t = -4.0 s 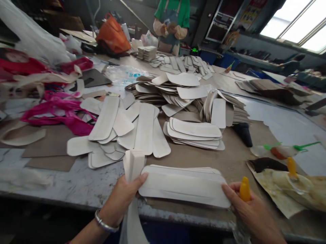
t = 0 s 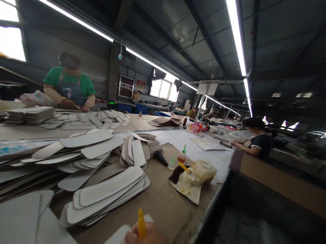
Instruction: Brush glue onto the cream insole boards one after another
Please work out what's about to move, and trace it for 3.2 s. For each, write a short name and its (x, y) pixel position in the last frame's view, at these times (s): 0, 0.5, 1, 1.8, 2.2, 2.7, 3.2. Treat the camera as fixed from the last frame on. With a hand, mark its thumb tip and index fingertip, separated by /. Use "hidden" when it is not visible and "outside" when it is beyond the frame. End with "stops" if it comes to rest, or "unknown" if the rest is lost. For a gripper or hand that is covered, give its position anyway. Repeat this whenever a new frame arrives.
yellow-handled glue brush: hidden (155, 225) outside outside (148, 229) outside outside

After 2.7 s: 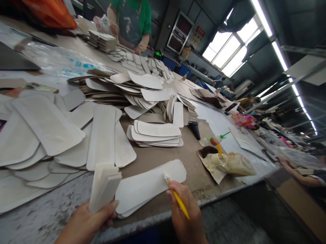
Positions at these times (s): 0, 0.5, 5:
yellow-handled glue brush: (177, 197) (160, 205) hidden
right hand: (174, 191)/(171, 184) (154, 202)/(149, 196) unknown

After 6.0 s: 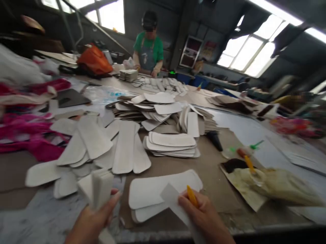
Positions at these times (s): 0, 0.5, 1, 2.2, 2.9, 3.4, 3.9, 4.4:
yellow-handled glue brush: (193, 199) (156, 185) (151, 184) (194, 188) (190, 186) (191, 185) (195, 183) (210, 187)
bundle of cream strips: hidden (115, 196) (118, 191) (115, 190) (115, 190) (115, 191) (116, 188) (107, 192)
cream insole board: (163, 188) (163, 188) (163, 188) (158, 192) (156, 195) (160, 192) (159, 192) (155, 195)
thin cream strip: (183, 211) (168, 207) (168, 202) (158, 194) (156, 196) (160, 193) (159, 193) (155, 196)
right hand: (177, 195)/(181, 206) (146, 190)/(154, 196) (145, 187)/(148, 193) (190, 186)/(192, 191) (193, 187)/(190, 189) (190, 187)/(189, 190) (190, 185)/(194, 187) (201, 178)/(201, 188)

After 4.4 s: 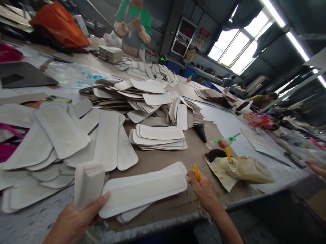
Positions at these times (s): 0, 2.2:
yellow-handled glue brush: (198, 178) (192, 187)
right hand: (190, 170)/(189, 179) (180, 179)/(179, 189)

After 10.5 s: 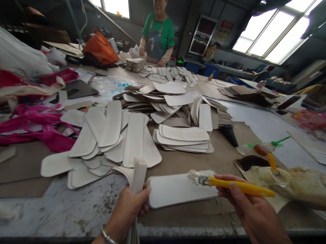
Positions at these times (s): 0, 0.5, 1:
yellow-handled glue brush: (232, 186) (186, 186) (187, 185)
right hand: (232, 183)/(222, 177) (189, 182)/(185, 180) (187, 181)/(184, 179)

